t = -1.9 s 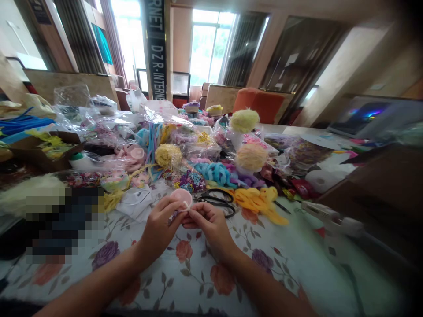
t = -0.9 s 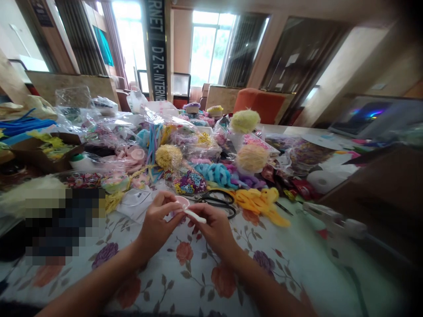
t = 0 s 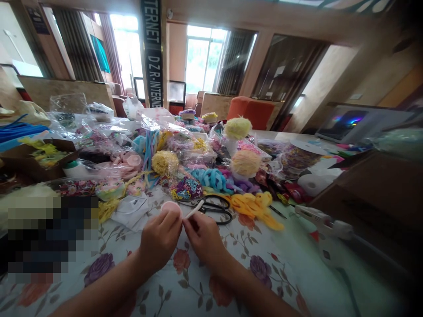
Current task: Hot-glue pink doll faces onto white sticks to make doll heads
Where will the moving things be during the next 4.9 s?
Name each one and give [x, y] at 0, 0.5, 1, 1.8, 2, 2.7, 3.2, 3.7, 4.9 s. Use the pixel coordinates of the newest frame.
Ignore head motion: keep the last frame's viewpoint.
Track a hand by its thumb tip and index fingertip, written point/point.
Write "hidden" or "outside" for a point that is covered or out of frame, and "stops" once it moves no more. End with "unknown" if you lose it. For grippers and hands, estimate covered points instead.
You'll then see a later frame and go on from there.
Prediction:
white stick: [194, 210] [180, 218] [196, 243] [191, 217] [190, 209] [196, 247] [181, 224] hidden [190, 246]
left hand: [179, 219]/[181, 226] [174, 214]/[178, 218] [181, 229]/[185, 230] [182, 229]/[185, 229] [176, 215]/[178, 222] [179, 226]/[184, 224] [177, 220]/[179, 228] [179, 221]/[181, 225] [177, 215]/[183, 216]
right hand: [184, 218]/[186, 229] [185, 221]/[177, 217] [182, 223]/[188, 233] [184, 221]/[191, 231] [183, 220]/[184, 225] [184, 226]/[186, 229] [187, 224]/[183, 228] [183, 221]/[185, 231] [180, 222]/[179, 230]

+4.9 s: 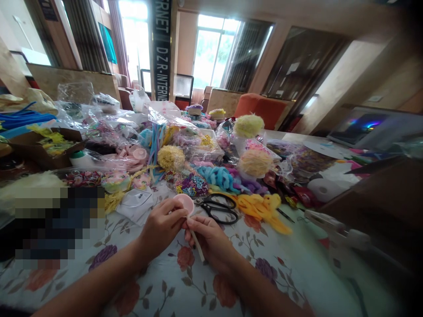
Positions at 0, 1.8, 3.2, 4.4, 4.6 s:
pink doll face: [183, 206] [159, 218] [162, 221] [163, 223] [169, 245]
white stick: [197, 245] [176, 187] [177, 189] [177, 181] [177, 184]
black scissors: [216, 207] hidden [210, 230] [216, 220] [228, 222]
left hand: [184, 213]/[190, 214] [169, 194]/[174, 202] [173, 198]/[172, 193] [174, 200]/[179, 190] [185, 220]/[193, 208]

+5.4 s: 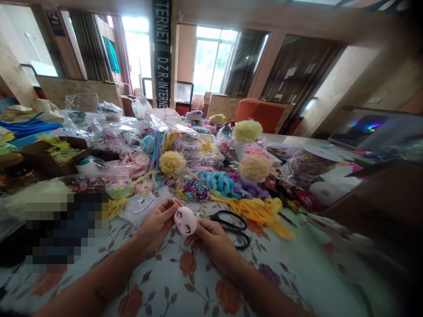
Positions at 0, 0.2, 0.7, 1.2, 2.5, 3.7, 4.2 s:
left hand: [180, 203]/[180, 205] [180, 204]/[177, 205] [180, 207]/[175, 210] [173, 201]/[177, 203] [188, 216]/[188, 220] [190, 224]/[192, 225] [188, 227]/[194, 226]
right hand: [191, 222]/[184, 229] [198, 215]/[190, 219] [198, 215]/[193, 225] [200, 215]/[194, 221] [195, 223]/[197, 238] [195, 225]/[194, 238] [197, 222]/[195, 225]

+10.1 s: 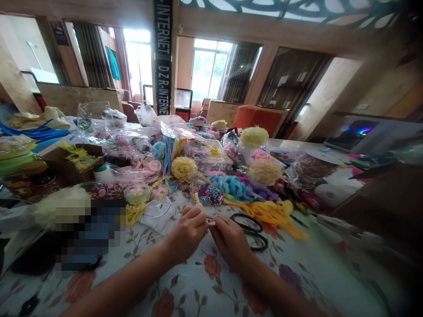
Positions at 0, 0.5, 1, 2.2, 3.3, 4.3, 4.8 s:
pink doll face: [199, 213] [198, 210] [196, 211] [198, 210] [195, 210] [200, 210] [194, 205]
white stick: [197, 199] [195, 196] [190, 197] [191, 195] [189, 195] [197, 202] [186, 191]
left hand: [208, 224]/[204, 234] [206, 223]/[203, 231] [205, 217]/[202, 224] [201, 217]/[201, 226] [203, 218]/[201, 224] [204, 225]/[207, 223] [197, 210]/[198, 214]
right hand: [212, 224]/[211, 233] [208, 219]/[213, 227] [210, 221]/[203, 221] [210, 222]/[210, 230] [206, 218]/[207, 226] stops

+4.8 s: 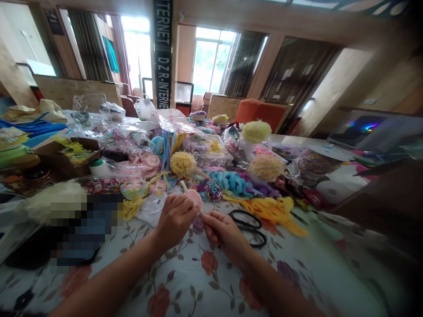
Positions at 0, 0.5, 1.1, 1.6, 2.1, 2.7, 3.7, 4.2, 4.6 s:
pink doll face: [192, 201] [189, 198] [209, 218] [208, 227] [207, 232] [209, 227] [206, 229] [205, 227] [204, 232]
white stick: [184, 187] [183, 188] [200, 205] [199, 213] [197, 211] hidden hidden hidden hidden
left hand: [195, 206]/[197, 210] [194, 202]/[193, 202] [199, 206]/[203, 211] [199, 206]/[198, 216] [204, 216]/[199, 221] [187, 262]/[189, 250] [201, 210]/[199, 208] [194, 201]/[193, 210] [201, 216]/[194, 220]
right hand: [202, 215]/[208, 224] [210, 228]/[205, 223] [207, 220]/[208, 220] [206, 222]/[208, 227] [203, 226]/[210, 232] [208, 221]/[209, 225] [203, 227]/[206, 229] [204, 224]/[204, 225] [200, 230]/[204, 232]

